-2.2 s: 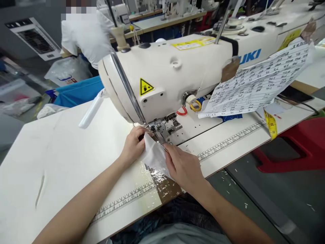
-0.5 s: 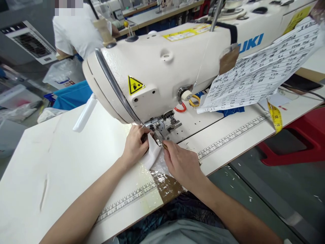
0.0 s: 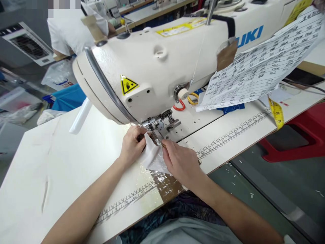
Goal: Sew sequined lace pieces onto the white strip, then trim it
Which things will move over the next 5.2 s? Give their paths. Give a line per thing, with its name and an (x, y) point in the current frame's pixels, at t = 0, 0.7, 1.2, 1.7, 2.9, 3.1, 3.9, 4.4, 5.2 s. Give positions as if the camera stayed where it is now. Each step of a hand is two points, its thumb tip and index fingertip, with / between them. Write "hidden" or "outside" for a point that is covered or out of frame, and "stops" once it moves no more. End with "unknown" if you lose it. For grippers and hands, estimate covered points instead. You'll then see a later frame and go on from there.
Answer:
wooden-handled awl: (162, 143) (181, 176) (215, 191) (183, 174) (173, 166) (172, 165) (168, 166) (181, 172) (195, 166)
sheer white lace piece: (153, 155) (164, 173) (165, 176) (158, 181) (158, 177) (157, 174) (147, 165) (153, 158) (135, 141)
left hand: (147, 133)/(147, 137) (148, 143)/(158, 141) (153, 153)/(157, 140) (153, 154)/(157, 140) (157, 157)/(157, 141) (157, 157)/(157, 141) (145, 145)/(151, 136) (158, 154)/(159, 141) (159, 158)/(160, 143)
right hand: (165, 147)/(163, 143) (185, 181)/(181, 185) (217, 192)/(207, 189) (185, 176)/(185, 178) (179, 170)/(171, 162) (177, 168)/(170, 161) (169, 171)/(163, 163) (183, 177)/(176, 168) (194, 173)/(189, 163)

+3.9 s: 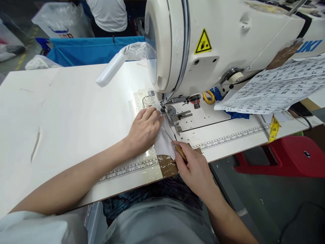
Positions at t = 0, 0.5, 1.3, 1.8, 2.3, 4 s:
wooden-handled awl: (176, 147) (188, 154) (199, 153) (201, 152) (181, 150) (167, 177)
sheer white lace piece: (164, 139) (168, 135) (154, 114) (152, 111) (150, 104) (141, 88)
left hand: (157, 124)/(163, 117) (167, 135)/(169, 124) (168, 139)/(170, 126) (167, 137)/(168, 124) (164, 130)/(165, 120) (37, 184)/(36, 173)
right hand: (178, 151)/(172, 144) (190, 158)/(183, 150) (198, 158)/(193, 150) (198, 156)/(193, 148) (177, 149)/(170, 142) (162, 186)/(156, 168)

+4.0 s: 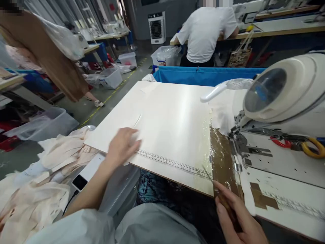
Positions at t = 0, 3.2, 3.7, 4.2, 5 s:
wooden-handled awl: (221, 197) hidden hidden outside (275, 232)
sheer white lace piece: hidden (233, 183) (241, 186) (251, 201) (242, 191)
left hand: (137, 140)/(137, 134) (231, 153)/(231, 140) (231, 160)/(232, 149) (230, 159)/(232, 150) (229, 155)/(230, 147)

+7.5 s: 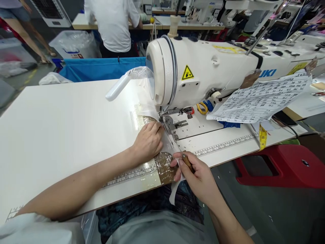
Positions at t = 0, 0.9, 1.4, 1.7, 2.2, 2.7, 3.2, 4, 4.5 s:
wooden-handled awl: (185, 159) (178, 141) (171, 134) (171, 136) (170, 134) (171, 134) (192, 183) (197, 177) (193, 175)
sheer white lace piece: (170, 148) (170, 141) (166, 138) (166, 138) (164, 137) (166, 138) (180, 167) (183, 175) (176, 172)
left hand: (162, 138)/(164, 130) (159, 126)/(160, 126) (161, 123)/(161, 126) (161, 125)/(161, 126) (160, 124)/(159, 125) (163, 125)/(160, 127) (159, 131)/(162, 130) (156, 136)/(164, 128) (158, 133)/(164, 127)
right hand: (179, 158)/(173, 157) (180, 146)/(177, 139) (173, 140)/(169, 136) (174, 140)/(170, 136) (173, 139)/(169, 135) (173, 138)/(170, 133) (194, 185)/(185, 181) (191, 177)/(185, 177) (186, 175)/(179, 172)

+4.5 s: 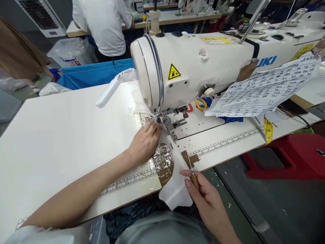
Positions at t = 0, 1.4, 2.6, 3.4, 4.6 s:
wooden-handled awl: (193, 177) (177, 147) (177, 146) (170, 139) (168, 137)
sheer white lace piece: (176, 175) (167, 160) (163, 153) (160, 149) (159, 148)
left hand: (156, 135)/(162, 129) (156, 133)/(161, 129) (158, 127)/(158, 130) (159, 126)/(159, 129) (155, 126)/(157, 129)
right hand: (186, 178)/(180, 174) (174, 149)/(170, 146) (177, 149)/(176, 141) (172, 143)/(169, 138) (171, 141)/(168, 136)

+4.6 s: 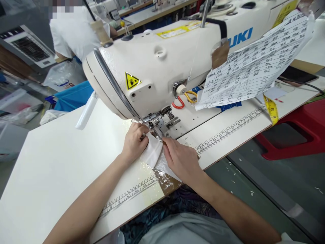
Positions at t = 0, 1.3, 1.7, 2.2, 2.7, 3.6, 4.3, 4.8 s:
wooden-handled awl: (162, 141) (178, 170) (176, 165) (172, 163) (167, 155) (174, 159) (189, 155) (189, 155)
sheer white lace piece: (155, 154) (169, 169) (169, 168) (167, 162) (162, 154) (160, 150) (143, 134) (140, 131)
left hand: (147, 132)/(150, 134) (154, 148)/(157, 135) (157, 149)/(156, 134) (159, 154)/(159, 138) (155, 148)/(157, 135) (158, 150)/(159, 138) (161, 154)/(161, 140) (161, 154)/(161, 140)
right hand: (165, 145)/(163, 139) (183, 174)/(177, 168) (182, 169)/(176, 162) (178, 168)/(172, 162) (172, 160)/(167, 155) (176, 163)/(171, 160) (188, 159)/(183, 154) (187, 160)/(183, 153)

